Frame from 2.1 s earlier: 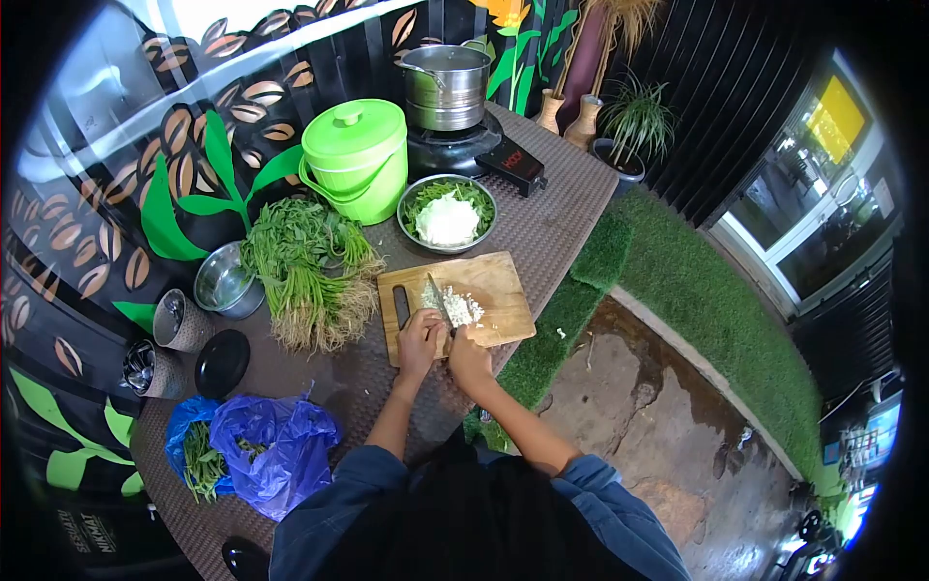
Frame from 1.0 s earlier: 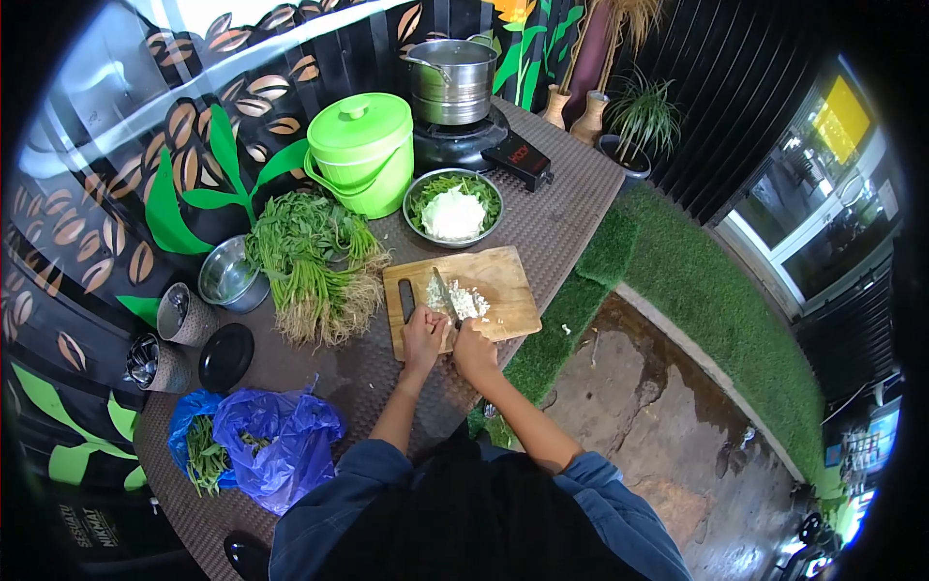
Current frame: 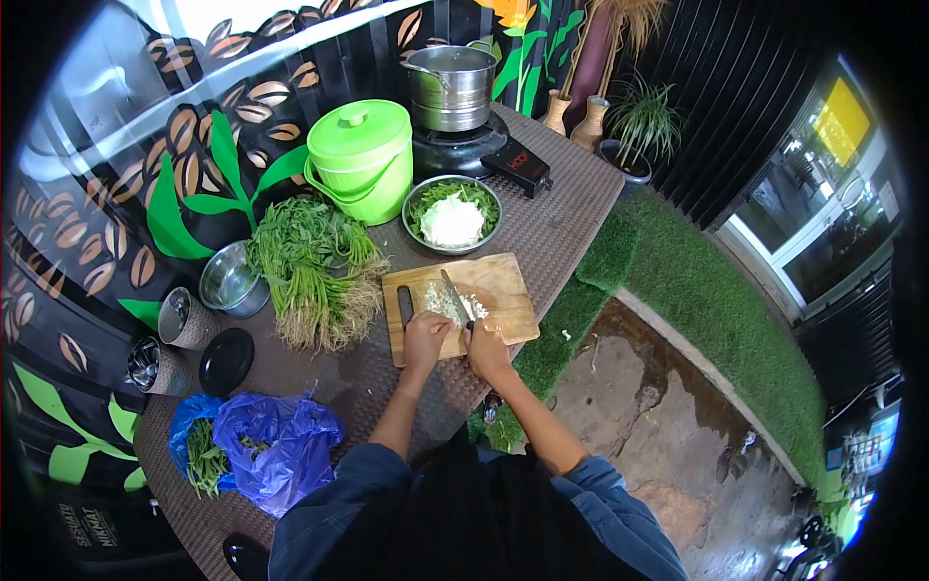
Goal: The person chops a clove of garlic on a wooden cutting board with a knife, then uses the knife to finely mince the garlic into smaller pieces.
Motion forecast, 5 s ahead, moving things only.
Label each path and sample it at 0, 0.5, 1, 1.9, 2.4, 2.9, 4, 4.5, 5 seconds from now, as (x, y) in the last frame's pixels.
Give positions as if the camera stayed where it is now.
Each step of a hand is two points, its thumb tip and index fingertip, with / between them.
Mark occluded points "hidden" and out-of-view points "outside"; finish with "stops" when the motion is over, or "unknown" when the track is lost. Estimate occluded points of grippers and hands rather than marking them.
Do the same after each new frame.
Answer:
kitchen knife with black handle: (456, 298) (456, 297) (457, 301) (455, 299) (490, 300) (465, 301) (459, 296) (457, 294) (456, 302)
left hand: (451, 322)/(449, 317) (454, 318)/(442, 312) (453, 319)/(439, 315) (451, 320)/(443, 316) (430, 306)/(430, 297) (450, 314)/(450, 308) stops
right hand: (465, 326)/(479, 323) (468, 327)/(479, 323) (464, 330)/(479, 326) (466, 330)/(480, 326) (497, 327)/(508, 328) (471, 329)/(484, 327) (463, 326)/(479, 321) (464, 326)/(480, 318) (462, 333)/(476, 327)

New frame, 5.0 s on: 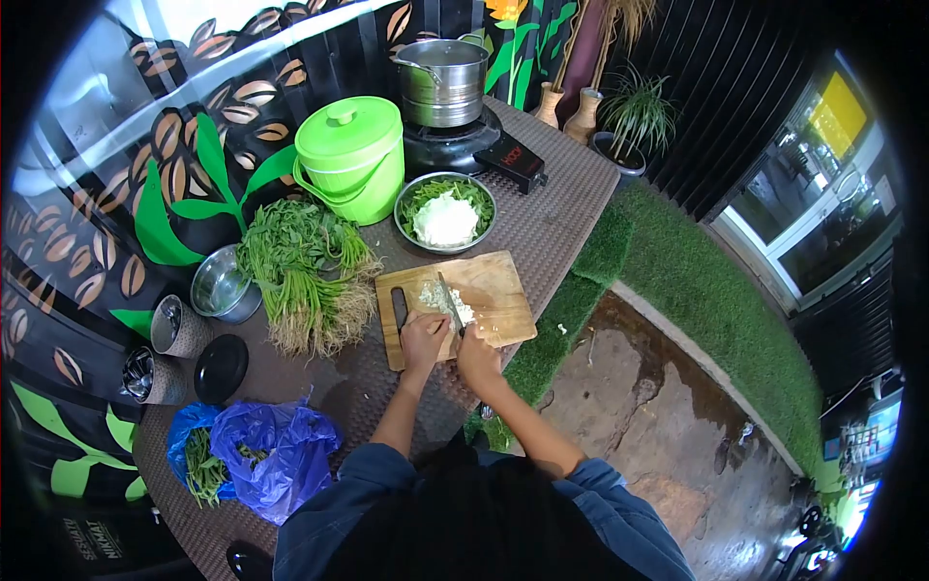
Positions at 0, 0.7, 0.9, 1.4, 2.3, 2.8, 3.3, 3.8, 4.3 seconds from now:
kitchen knife with black handle: (451, 304) (450, 302) (449, 296) (451, 299) (448, 305) (450, 299) (478, 301) (461, 302) (456, 304)
left hand: (447, 318)/(445, 312) (448, 316)/(429, 309) (448, 317)/(430, 311) (446, 317)/(443, 313) (446, 324)/(445, 317) (444, 325)/(440, 319) (433, 296)/(437, 288) (438, 317)/(442, 308) (448, 318)/(446, 311)
right hand: (458, 335)/(472, 328) (457, 335)/(471, 332) (457, 327)/(472, 321) (460, 329)/(476, 324) (458, 338)/(471, 335) (456, 332)/(471, 329) (488, 331)/(502, 332) (467, 331)/(481, 327) (462, 338)/(476, 335)

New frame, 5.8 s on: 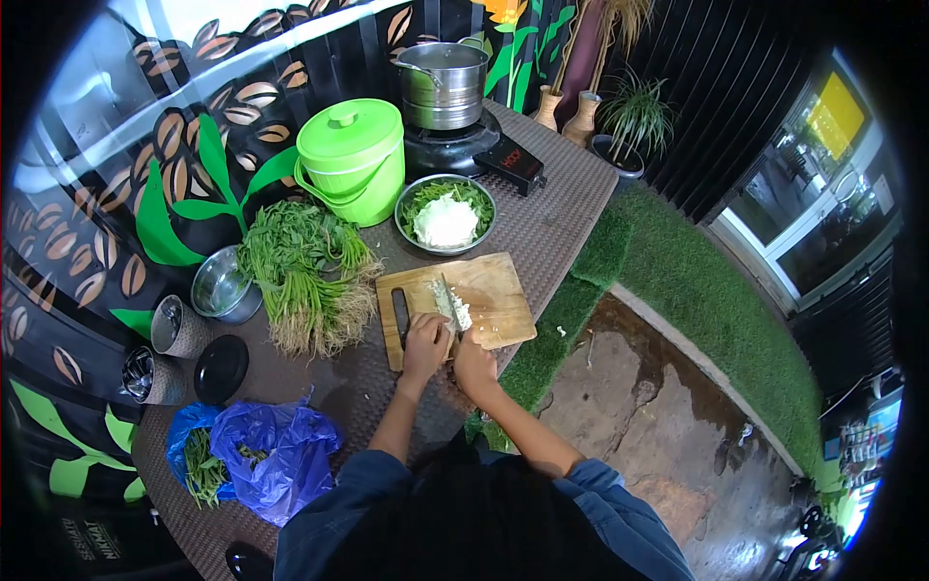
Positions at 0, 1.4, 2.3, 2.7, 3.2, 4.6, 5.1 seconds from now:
kitchen knife with black handle: (451, 305) (449, 309) (448, 305) (446, 305) (449, 304) (480, 302) (457, 301)
left hand: (444, 323)/(446, 318) (445, 325)/(442, 318) (444, 324)/(443, 319) (444, 323)/(443, 318) (444, 328)/(443, 319) (430, 273)/(433, 271) (440, 307)/(444, 300)
right hand: (459, 340)/(472, 337) (460, 344)/(472, 336) (457, 341)/(469, 335) (456, 341)/(468, 337) (461, 338)/(472, 333) (491, 330)/(499, 332) (468, 326)/(483, 328)

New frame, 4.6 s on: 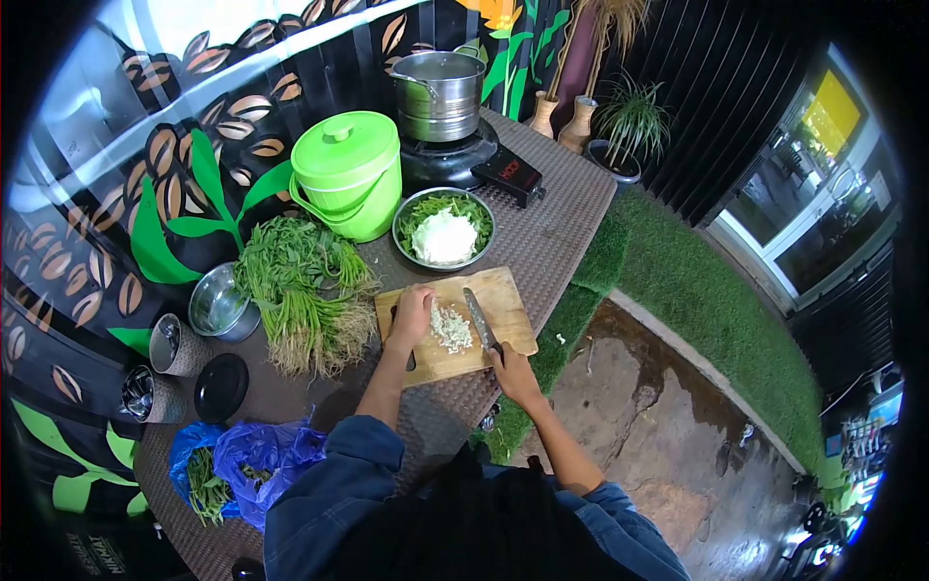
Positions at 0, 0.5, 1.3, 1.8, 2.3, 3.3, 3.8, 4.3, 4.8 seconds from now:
kitchen knife with black handle: (480, 320) (458, 320) (452, 321) (451, 319) (454, 328) (451, 324) stops
left hand: (430, 291)/(433, 288) (441, 325)/(444, 318) (446, 326)/(443, 324) (445, 327)/(443, 322) (437, 345)/(437, 332) (443, 345)/(441, 339) (442, 344)/(440, 339) (434, 338)/(429, 329) (438, 337)/(436, 331)
right hand: (492, 348)/(500, 349) (469, 345)/(484, 346) (459, 353)/(474, 353) (461, 348)/(473, 345) (459, 360)/(476, 355) (459, 355)/(473, 351) stops

